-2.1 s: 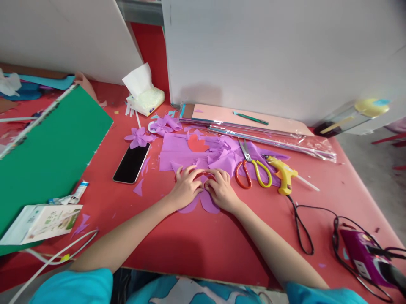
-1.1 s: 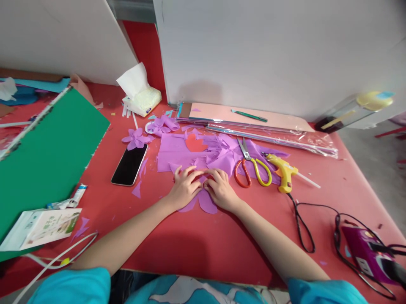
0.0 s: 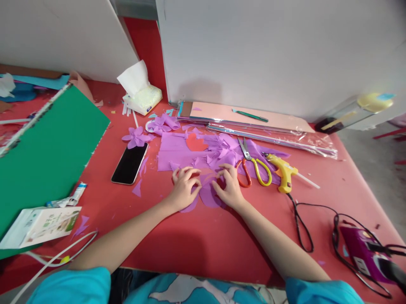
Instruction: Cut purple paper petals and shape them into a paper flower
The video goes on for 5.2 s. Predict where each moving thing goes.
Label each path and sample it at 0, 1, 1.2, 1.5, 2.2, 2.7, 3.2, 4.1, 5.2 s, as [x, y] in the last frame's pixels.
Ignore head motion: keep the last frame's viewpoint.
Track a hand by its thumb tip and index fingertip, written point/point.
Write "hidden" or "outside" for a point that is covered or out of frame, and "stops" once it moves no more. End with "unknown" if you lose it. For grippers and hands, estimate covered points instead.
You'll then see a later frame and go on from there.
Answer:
right hand: [214, 181]/[215, 182] [207, 190]/[207, 188] [206, 190]/[205, 188] [206, 189]/[205, 189] [206, 189]/[205, 190] [206, 188]/[204, 189] [212, 182]/[212, 180] [214, 180]/[215, 186] [205, 187]/[205, 186]

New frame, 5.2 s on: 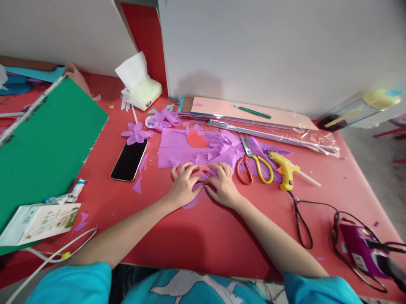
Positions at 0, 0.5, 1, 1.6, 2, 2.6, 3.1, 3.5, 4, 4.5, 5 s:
right hand: [206, 185]/[205, 183] [205, 182]/[205, 182] [207, 181]/[206, 180] [211, 181]/[205, 174] [210, 187]/[209, 185] [211, 182]/[210, 184] [211, 184]/[207, 184] [211, 184]/[209, 184] [212, 189]/[212, 187] [212, 186]/[216, 185] [217, 179]/[217, 184]

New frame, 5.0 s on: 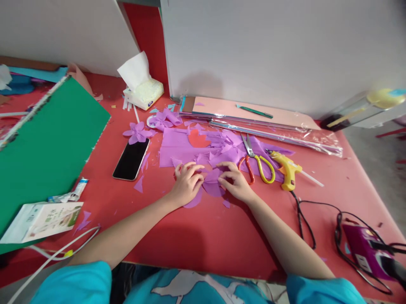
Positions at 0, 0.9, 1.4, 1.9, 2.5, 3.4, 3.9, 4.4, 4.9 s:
left hand: [201, 179]/[202, 182] [205, 184]/[205, 186] [204, 185]/[204, 186] [205, 186]/[205, 187] [206, 185]/[205, 185] [203, 179]/[202, 182] [201, 175]/[200, 179] [202, 176]/[201, 180] [202, 182]/[201, 185]
right hand: [218, 178]/[219, 183] [208, 187]/[207, 185] [208, 185]/[207, 187] [209, 186]/[208, 187] [209, 185]/[208, 187] [217, 176]/[215, 174] [214, 179]/[217, 180] [216, 176]/[220, 182] [217, 178]/[218, 179]

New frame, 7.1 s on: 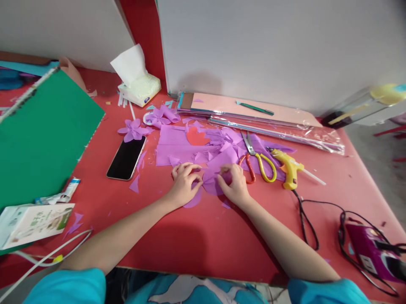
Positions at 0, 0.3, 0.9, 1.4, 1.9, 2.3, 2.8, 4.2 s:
right hand: [219, 176]/[218, 171] [207, 187]/[207, 187] [206, 186]/[206, 186] [206, 184]/[206, 184] [206, 184]/[206, 186] [212, 183]/[214, 183] [214, 178]/[217, 184] [215, 180]/[214, 183]

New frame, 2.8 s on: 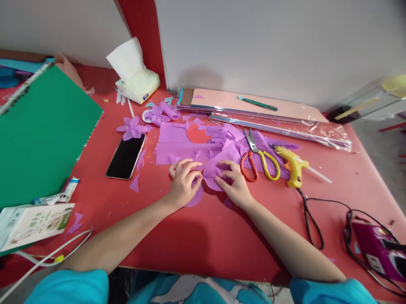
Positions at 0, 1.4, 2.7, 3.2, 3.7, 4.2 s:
right hand: [216, 177]/[219, 182] [216, 179]/[216, 182] [211, 183]/[212, 185] [215, 180]/[217, 173] [214, 182]/[213, 178] [214, 182]/[213, 179]

